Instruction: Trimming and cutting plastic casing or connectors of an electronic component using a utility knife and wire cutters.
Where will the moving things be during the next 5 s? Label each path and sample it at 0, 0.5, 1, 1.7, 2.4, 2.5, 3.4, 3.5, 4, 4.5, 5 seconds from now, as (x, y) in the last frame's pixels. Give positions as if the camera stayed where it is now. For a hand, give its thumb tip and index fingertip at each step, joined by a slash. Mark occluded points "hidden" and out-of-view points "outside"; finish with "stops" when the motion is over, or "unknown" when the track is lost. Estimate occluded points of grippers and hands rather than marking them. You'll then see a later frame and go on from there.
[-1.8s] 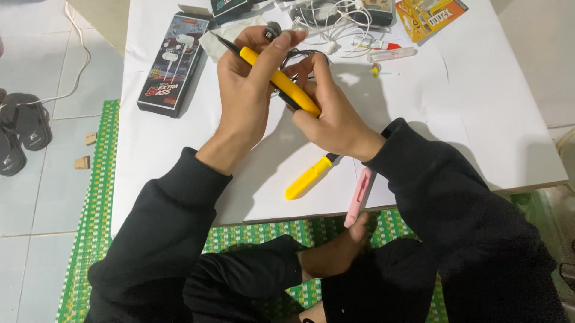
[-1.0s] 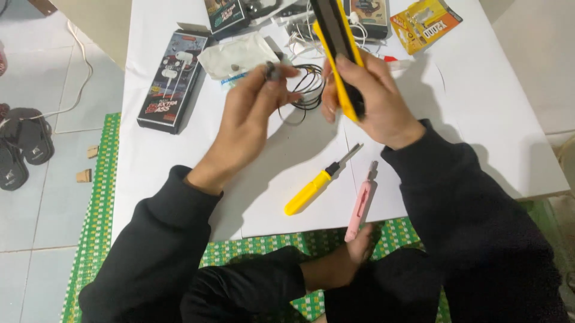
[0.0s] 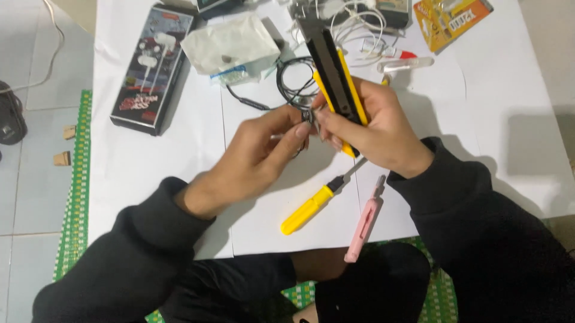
yellow and black utility knife: (336, 83) (344, 104) (339, 146) (340, 154) (338, 153) (336, 152) (339, 155) (339, 155) (338, 158) (334, 160) (336, 163)
black wired earphones: (304, 108) (290, 107) (288, 120) (285, 125) (289, 125) (289, 125) (294, 118) stops
left hand: (307, 134)/(307, 143) (288, 128)/(291, 118) (292, 140)/(276, 133) (294, 147)/(277, 140) (289, 139)/(284, 132) (289, 137)/(284, 133) (290, 131)/(284, 129) (290, 130)/(285, 126) (292, 129)/(286, 126) (290, 132)/(285, 126) (290, 134)/(285, 128)
right hand: (321, 119)/(316, 107) (337, 118)/(329, 93) (315, 151)/(321, 147) (316, 157)/(319, 148) (316, 156)/(320, 152) (314, 155)/(320, 156) (314, 148)/(323, 164) (314, 148)/(320, 162) (311, 148)/(319, 162) (306, 149)/(314, 164) (310, 151)/(319, 168)

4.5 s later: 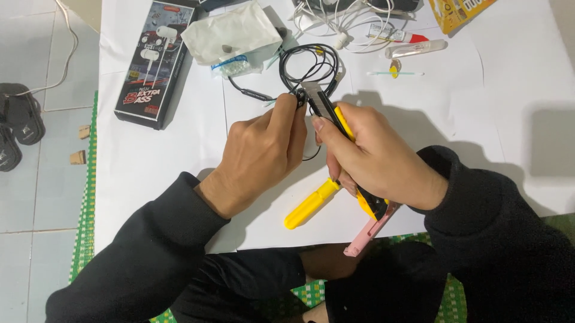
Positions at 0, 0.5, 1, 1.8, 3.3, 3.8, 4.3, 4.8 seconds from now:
yellow and black utility knife: (346, 142) (348, 145) (351, 148) (349, 147) (349, 147) (351, 148) (350, 148) (353, 155)
black wired earphones: (301, 94) (304, 95) (307, 99) (307, 96) (307, 94) (305, 98) (305, 100) (306, 104)
left hand: (301, 113)/(296, 107) (300, 115)/(295, 109) (303, 118)/(299, 110) (304, 114)/(301, 109) (309, 115)/(302, 111) (309, 115)/(310, 117) (314, 120)/(303, 119) (306, 123)/(300, 119)
right hand: (316, 130)/(325, 146) (321, 133)/(330, 150) (323, 134)/(335, 154) (321, 127)/(328, 144) (323, 129)/(330, 145) (323, 132)/(327, 147) (323, 134)/(333, 153) (323, 138)/(339, 157)

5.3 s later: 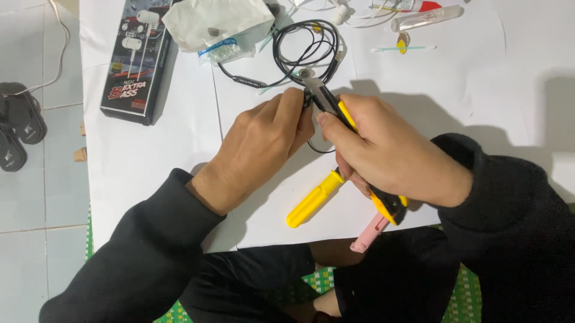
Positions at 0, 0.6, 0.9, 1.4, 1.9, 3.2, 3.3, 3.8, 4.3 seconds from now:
yellow and black utility knife: (355, 145) (355, 147) (358, 147) (370, 153) (365, 148) (370, 146) stops
right hand: (322, 125)/(341, 143) (324, 126)/(343, 147) (325, 125)/(341, 146) (332, 133)/(343, 151) (331, 128)/(339, 148) (334, 126)/(341, 148) stops

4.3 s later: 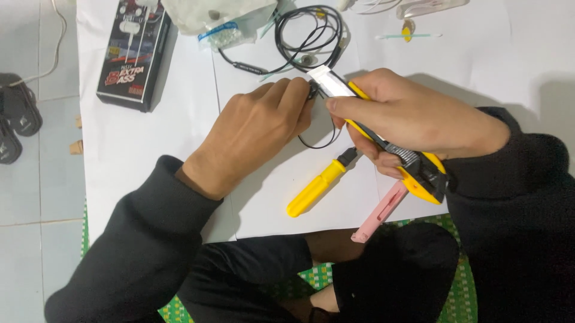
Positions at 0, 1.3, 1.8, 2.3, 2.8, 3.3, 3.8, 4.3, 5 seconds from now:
yellow and black utility knife: (377, 133) (368, 92) (367, 90) (364, 93) (365, 91) (363, 92) (361, 86) (367, 80) (349, 105)
left hand: (305, 101)/(296, 91) (319, 110)/(305, 114) (313, 106)/(314, 112) (311, 110)/(314, 122) (308, 109)/(314, 127) (303, 105)/(315, 124) (301, 99)/(317, 118) (307, 100)/(326, 84) (311, 107)/(332, 91)
right hand: (339, 113)/(345, 134) (334, 95)/(328, 86) (336, 96)/(330, 85) (333, 101)/(330, 92) (335, 103)/(332, 90) (334, 105)/(331, 92) (332, 104)/(327, 85) (331, 92)/(332, 69) (330, 106)/(329, 74)

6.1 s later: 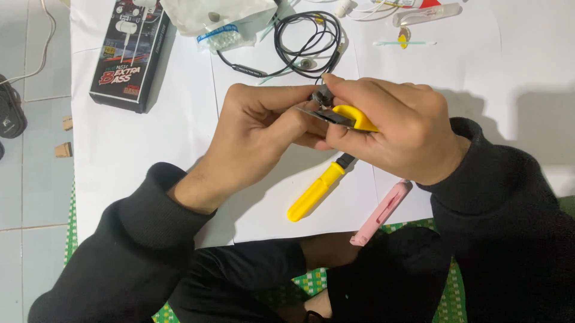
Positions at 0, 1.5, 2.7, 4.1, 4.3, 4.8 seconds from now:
yellow and black utility knife: (349, 118) (361, 114) (372, 78) (357, 111) (355, 114) (351, 112)
black wired earphones: (322, 93) (325, 93) (316, 80) (295, 83) stops
left hand: (313, 113)/(334, 90) (312, 111)/(337, 91) (315, 109)/(316, 105) (292, 91)/(284, 96) (290, 85)/(283, 93) (283, 87)/(282, 85)
right hand: (329, 118)/(331, 82) (336, 110)/(337, 79) (333, 91)/(334, 68) (327, 123)/(338, 120) (323, 124)/(334, 122) (323, 116)/(335, 124)

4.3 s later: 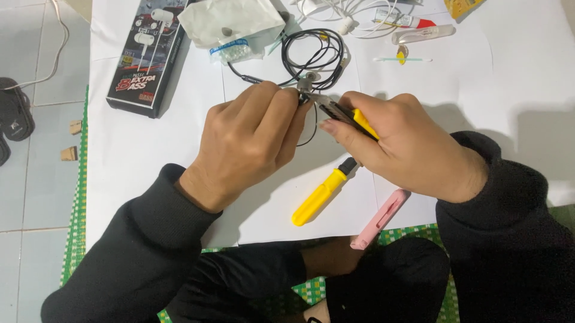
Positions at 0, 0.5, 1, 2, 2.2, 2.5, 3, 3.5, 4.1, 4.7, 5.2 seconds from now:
yellow and black utility knife: (359, 123) (356, 122) (353, 122) (357, 124) (357, 126) (358, 129) (361, 134) (363, 137) stops
left hand: (299, 95)/(293, 102) (293, 97)/(292, 95) (303, 94)/(295, 93) (310, 99)/(303, 103) (310, 99)/(306, 98) (308, 99)/(303, 94) (302, 101)/(300, 95) (301, 101)/(299, 98) (313, 107)/(307, 103) (307, 99)/(299, 103) (310, 105)/(302, 101)
right hand: (330, 132)/(340, 130) (330, 125)/(340, 132) (326, 116)/(347, 135) (328, 115)/(346, 131) (327, 116)/(348, 135) (329, 118)/(351, 138) (327, 122)/(349, 141) (326, 124)/(353, 141) (326, 123)/(349, 141) stops

